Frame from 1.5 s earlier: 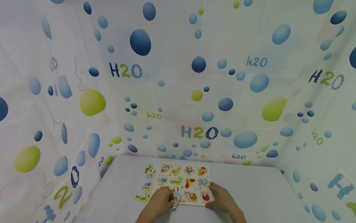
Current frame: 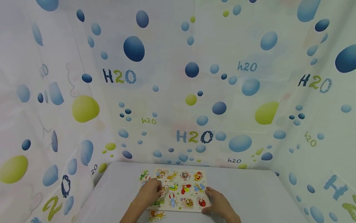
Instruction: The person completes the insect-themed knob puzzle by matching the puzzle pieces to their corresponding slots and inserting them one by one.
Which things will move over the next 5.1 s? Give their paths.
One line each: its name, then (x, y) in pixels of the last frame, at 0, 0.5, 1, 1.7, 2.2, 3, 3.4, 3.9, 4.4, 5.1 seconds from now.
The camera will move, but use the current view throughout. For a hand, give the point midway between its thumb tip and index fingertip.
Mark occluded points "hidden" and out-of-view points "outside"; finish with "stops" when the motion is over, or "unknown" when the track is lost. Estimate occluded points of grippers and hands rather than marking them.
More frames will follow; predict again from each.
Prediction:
bee puzzle piece: (164, 191) (162, 188) (162, 186) (161, 183) (160, 182) (161, 179) (162, 177) (162, 176) (163, 174) (164, 173)
left hand: (157, 192) (158, 189) (157, 187) (153, 184) (153, 183) (154, 180) (155, 177) (155, 176) stops

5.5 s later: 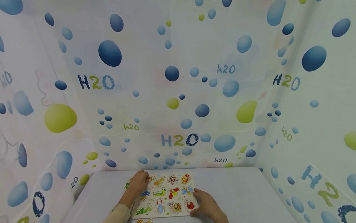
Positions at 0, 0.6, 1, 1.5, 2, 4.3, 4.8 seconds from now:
left hand: (144, 180) (144, 181) (145, 182) (143, 184) (145, 193) (141, 222) unknown

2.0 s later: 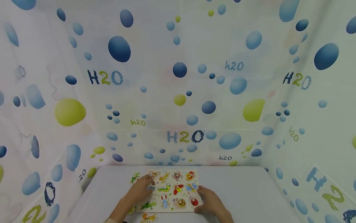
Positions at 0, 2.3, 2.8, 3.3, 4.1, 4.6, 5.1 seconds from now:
orange ant puzzle piece: (149, 217) (152, 216) (152, 216) (152, 216) (153, 211) (155, 207) (156, 203)
left hand: (150, 188) (146, 216) unknown

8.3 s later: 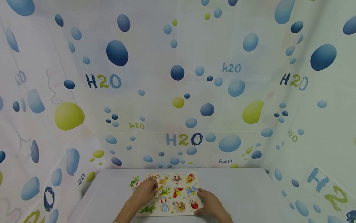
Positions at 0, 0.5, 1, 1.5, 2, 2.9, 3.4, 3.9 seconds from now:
orange ant puzzle piece: (160, 188) (160, 184) (161, 183) (162, 182) (164, 181) stops
left hand: (154, 189) (154, 187) (155, 185) (156, 184) (157, 182) stops

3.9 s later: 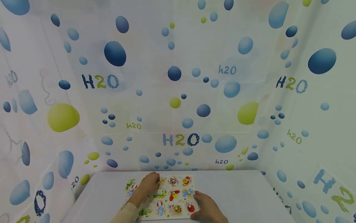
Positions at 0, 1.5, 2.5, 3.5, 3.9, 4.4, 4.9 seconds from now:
left hand: (155, 183) (127, 182) (124, 184) (123, 185) (125, 187) (124, 189) (126, 192)

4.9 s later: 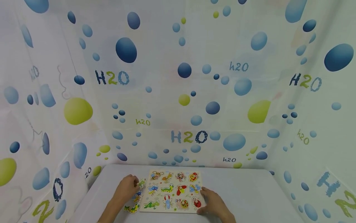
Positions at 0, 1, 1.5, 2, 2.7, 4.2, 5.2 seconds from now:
green grasshopper puzzle piece: (141, 184) (149, 193) (150, 196) (152, 199) (153, 202) stops
left hand: (134, 186) (141, 193) (143, 196) (144, 199) (145, 203) (147, 204) (140, 202)

